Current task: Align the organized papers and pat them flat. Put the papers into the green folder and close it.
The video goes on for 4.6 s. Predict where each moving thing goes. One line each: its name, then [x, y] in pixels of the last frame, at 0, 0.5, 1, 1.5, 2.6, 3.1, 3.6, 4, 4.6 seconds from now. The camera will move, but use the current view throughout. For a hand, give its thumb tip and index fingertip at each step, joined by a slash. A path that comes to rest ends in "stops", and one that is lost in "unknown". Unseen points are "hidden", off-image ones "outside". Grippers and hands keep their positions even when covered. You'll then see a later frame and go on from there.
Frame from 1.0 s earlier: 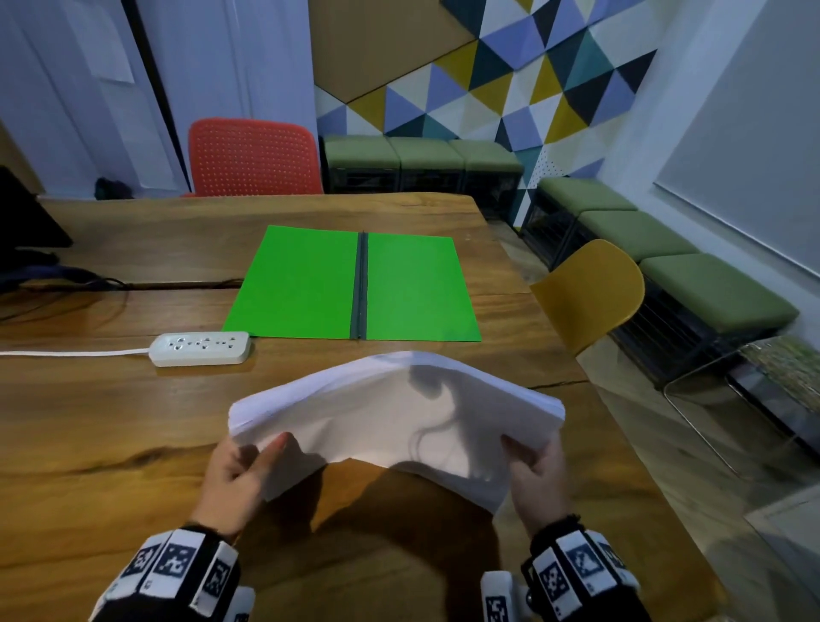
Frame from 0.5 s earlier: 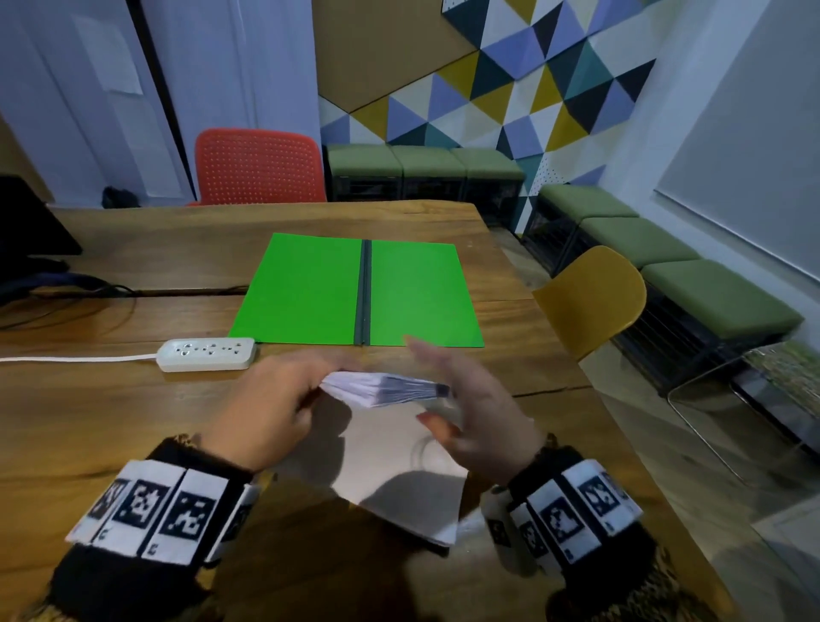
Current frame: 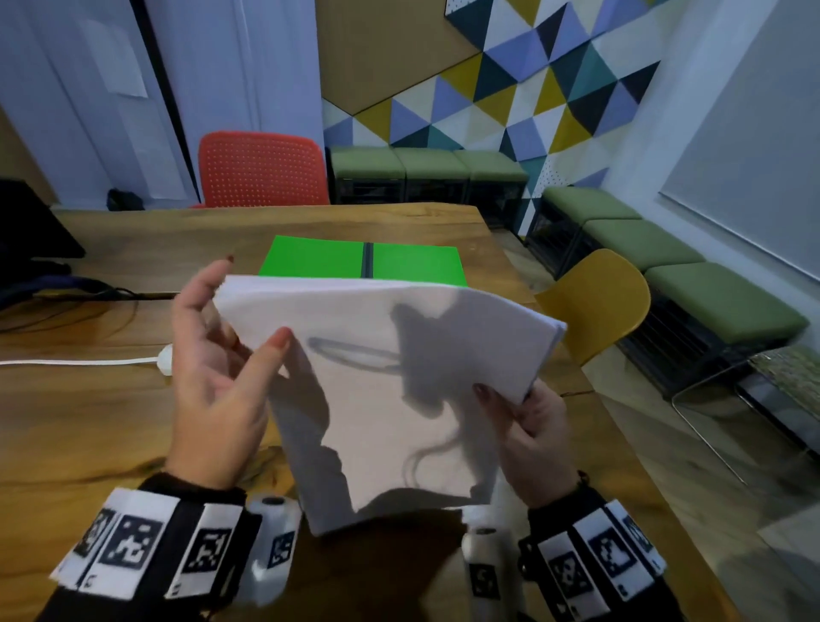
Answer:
stack of white papers: [391, 391] [400, 394] [404, 408] [401, 397] [401, 386] [412, 354] [443, 372] [472, 464] [496, 479]
green folder: [365, 263] [365, 263] [365, 263] [365, 263] [365, 263] [360, 261] [378, 300] [386, 419] [405, 432]
left hand: [293, 335]/[235, 268] [323, 375]/[306, 337] [337, 370]/[327, 298] [306, 390]/[281, 309] [360, 403]/[357, 389] [334, 339]/[317, 329] [339, 405]/[328, 380] [320, 461]/[274, 421] [321, 466]/[309, 473]
right hand: [477, 388]/[470, 396] [476, 412]/[490, 388] [486, 404]/[507, 322] [469, 410]/[529, 349] [454, 440]/[452, 409] [448, 401]/[450, 375] [478, 423]/[485, 395] [500, 527]/[505, 501] [525, 543]/[532, 512]

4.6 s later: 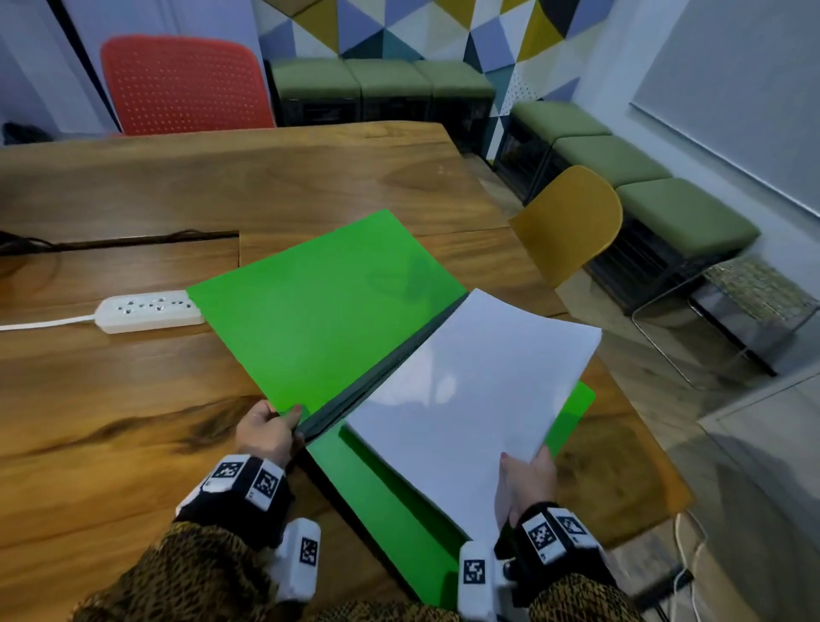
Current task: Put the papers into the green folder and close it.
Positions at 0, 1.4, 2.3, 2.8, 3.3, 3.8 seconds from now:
green folder: [382, 369] [405, 395] [483, 430] [383, 384] [341, 325] [353, 325]
left hand: [298, 410]/[286, 418] [305, 453]/[331, 461] [364, 442]/[354, 407] [287, 440]/[287, 423] [277, 395]/[275, 381] [285, 390]/[284, 372]
right hand: [506, 458]/[512, 430] [530, 426]/[533, 442] [544, 441]/[514, 460] [441, 381]/[450, 388] [412, 328]/[420, 330] [417, 339]/[436, 334]

